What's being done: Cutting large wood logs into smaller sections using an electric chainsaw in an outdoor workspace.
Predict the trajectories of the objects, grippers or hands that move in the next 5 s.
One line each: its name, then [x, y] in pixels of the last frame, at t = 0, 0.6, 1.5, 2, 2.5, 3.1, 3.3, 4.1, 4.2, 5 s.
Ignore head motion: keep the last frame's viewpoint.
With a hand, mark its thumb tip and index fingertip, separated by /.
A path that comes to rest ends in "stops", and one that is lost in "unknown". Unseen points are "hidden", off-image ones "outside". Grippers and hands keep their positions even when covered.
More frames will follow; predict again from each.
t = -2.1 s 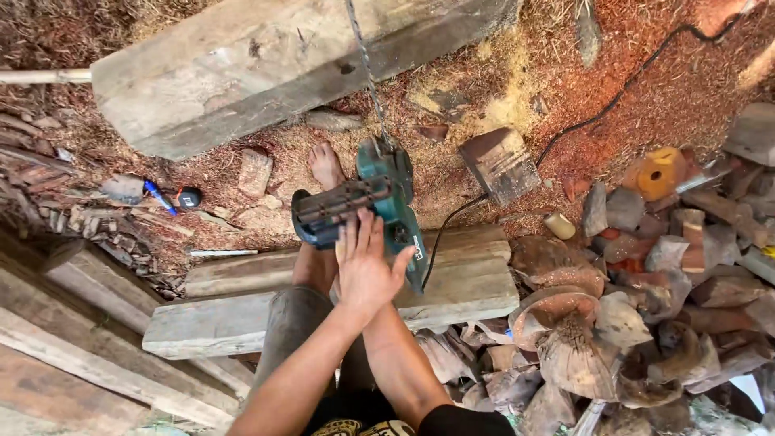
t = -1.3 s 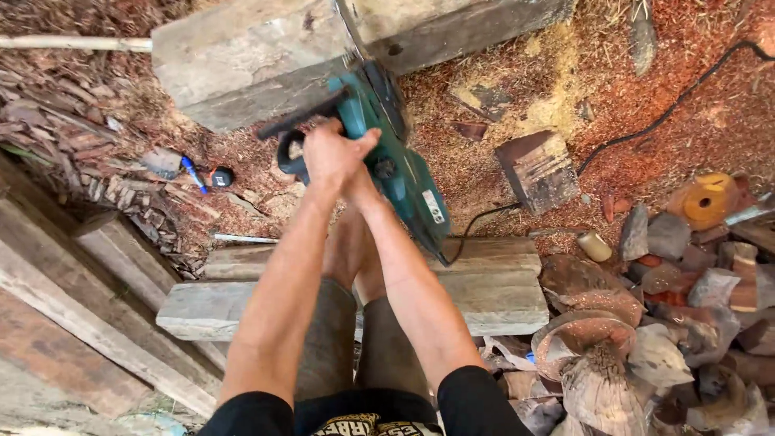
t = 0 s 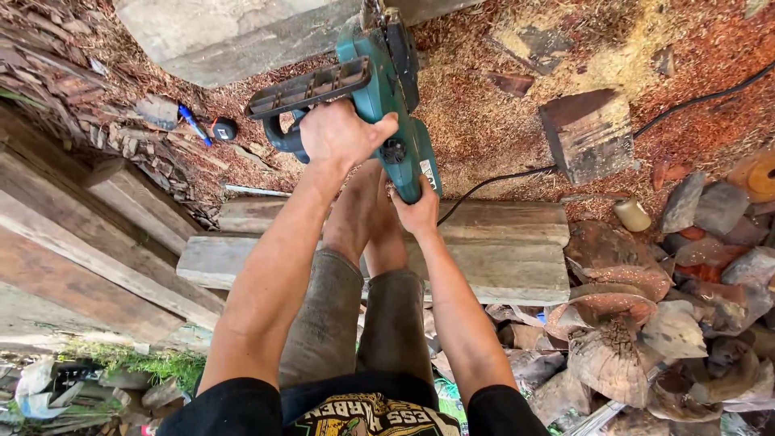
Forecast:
left hand: [390, 117]/[356, 115] [394, 116]/[362, 120] [397, 117]/[362, 123] [399, 117]/[359, 123] [401, 118]/[359, 120] [400, 114]/[363, 124] [395, 116]/[361, 125] [388, 98]/[351, 112] [390, 100]/[354, 114] [400, 114]/[362, 118]
right hand: [392, 190]/[408, 179] [397, 191]/[411, 186] [398, 194]/[409, 187] [400, 194]/[411, 183] [401, 194]/[413, 185] [403, 193]/[414, 186] [402, 196]/[413, 187] [406, 202]/[421, 197] [406, 202]/[420, 192] [404, 194]/[414, 183]

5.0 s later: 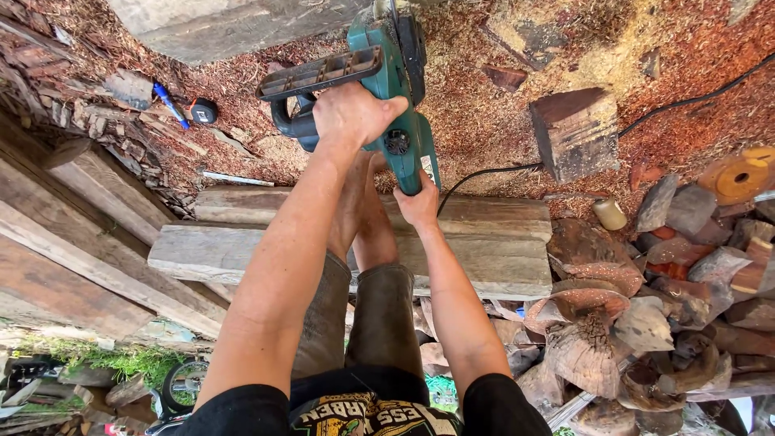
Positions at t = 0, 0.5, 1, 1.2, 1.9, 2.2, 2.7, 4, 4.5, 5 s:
teal electric chainsaw: [385, 79] [388, 85] [385, 93] [385, 95] [385, 84] [378, 76] [383, 100] [412, 266] [409, 234] [409, 236]
left hand: [399, 102]/[359, 105] [405, 106]/[369, 113] [404, 111]/[372, 119] [406, 113]/[374, 120] [403, 106]/[362, 110] [399, 98]/[352, 100] [401, 119]/[362, 122] [429, 296]/[390, 284] [424, 253]/[381, 246] [424, 253]/[380, 247]
right hand: [397, 186]/[407, 174] [396, 185]/[404, 166] [397, 183]/[405, 166] [396, 182]/[405, 163] [392, 186]/[405, 172] [392, 192]/[400, 178] [390, 190]/[405, 176] [416, 356]/[433, 338] [416, 339]/[430, 324] [417, 345]/[429, 332]

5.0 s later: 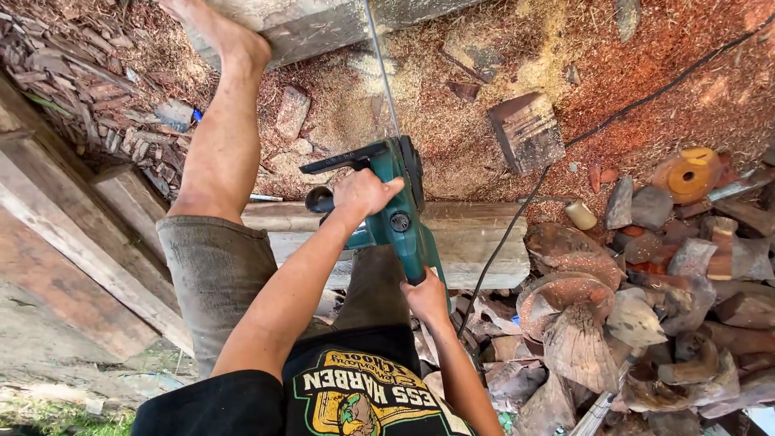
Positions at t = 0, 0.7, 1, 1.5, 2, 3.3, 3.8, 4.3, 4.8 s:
teal electric chainsaw: [391, 179] [398, 202] [399, 206] [391, 183] [375, 116] [374, 86] [375, 90] stops
left hand: [401, 182]/[369, 189] [409, 207]/[379, 215] [410, 210]/[380, 217] [402, 188]/[370, 192] [385, 116]/[354, 121] [387, 85]/[363, 98] [386, 90]/[370, 99] [387, 88]/[373, 100] [386, 87]/[375, 93]
right hand: [404, 281]/[415, 275] [413, 306]/[421, 296] [415, 308]/[422, 299] [405, 288]/[415, 278] [395, 225]/[405, 218] [382, 171]/[391, 157] [381, 166]/[393, 153] stops

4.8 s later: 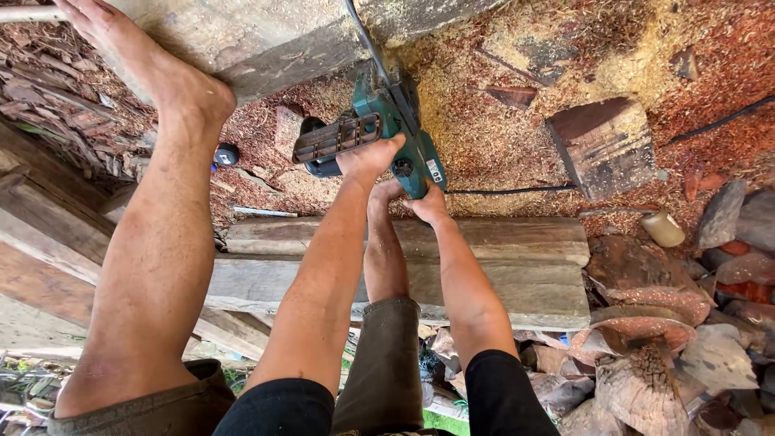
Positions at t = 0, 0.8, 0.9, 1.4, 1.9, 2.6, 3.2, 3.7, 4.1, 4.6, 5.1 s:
left hand: [401, 134]/[388, 134] [399, 133]/[377, 140] [398, 133]/[376, 141] [393, 131]/[375, 142] [396, 132]/[373, 144] [399, 135]/[381, 139] [397, 130]/[377, 140] [398, 136]/[377, 145] [397, 134]/[370, 139] [387, 138]/[357, 145] [396, 154]/[366, 146]
right hand: [402, 202]/[411, 185] [403, 217]/[413, 202] [403, 219]/[414, 206] [400, 223]/[413, 212] [400, 222]/[413, 211] [401, 208]/[413, 190] [399, 211]/[412, 195] [398, 214]/[409, 199] [397, 208]/[409, 192] [393, 215]/[411, 205] [394, 215]/[410, 203]

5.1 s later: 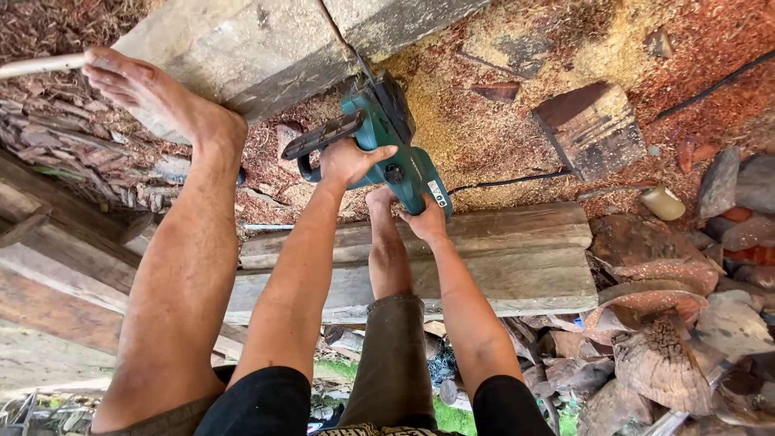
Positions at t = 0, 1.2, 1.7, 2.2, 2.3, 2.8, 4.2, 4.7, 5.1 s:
teal electric chainsaw: [375, 132] [385, 131] [381, 129] [379, 129] [378, 129] [371, 124] [364, 118] stops
left hand: [395, 152]/[365, 148] [387, 140]/[368, 153] [383, 136]/[365, 152] [379, 136]/[357, 149] [378, 136]/[357, 149] [373, 130]/[352, 141] [382, 132]/[358, 138] [381, 127]/[353, 133] [378, 124]/[350, 132]
right hand: [399, 212]/[413, 199] [407, 230]/[418, 216] [406, 233]/[416, 215] [403, 236]/[418, 222] [402, 237]/[417, 221] [398, 239]/[414, 221] [401, 203]/[405, 188] stops

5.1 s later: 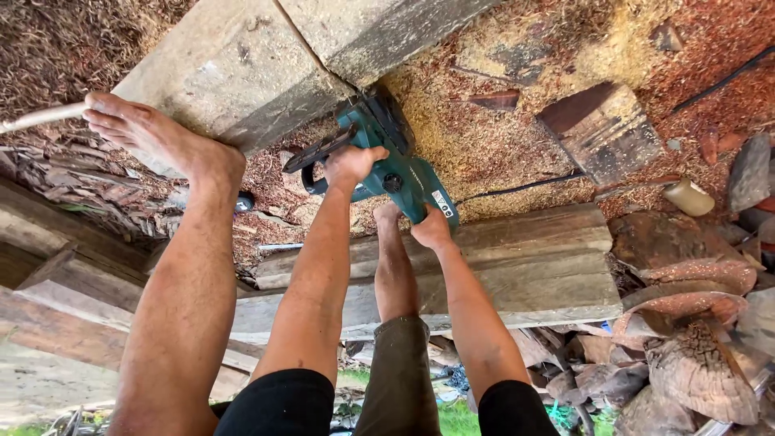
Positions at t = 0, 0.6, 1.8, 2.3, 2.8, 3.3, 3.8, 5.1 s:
teal electric chainsaw: [369, 142] [371, 143] [356, 132] [355, 129] [359, 130] [347, 126] [339, 117] [341, 115]
left hand: [388, 153]/[360, 160] [388, 153]/[361, 159] [371, 139]/[339, 145] [371, 141]/[340, 150] [375, 144]/[345, 150] [365, 133]/[334, 147] [357, 129]/[328, 132] [353, 119]/[333, 133]
right hand: [416, 223]/[417, 211] [416, 225]/[414, 214] [394, 212]/[402, 200] [395, 217]/[403, 204] [406, 218]/[407, 208] [393, 209]/[401, 196] [391, 209]/[392, 197] [389, 204]/[391, 191]

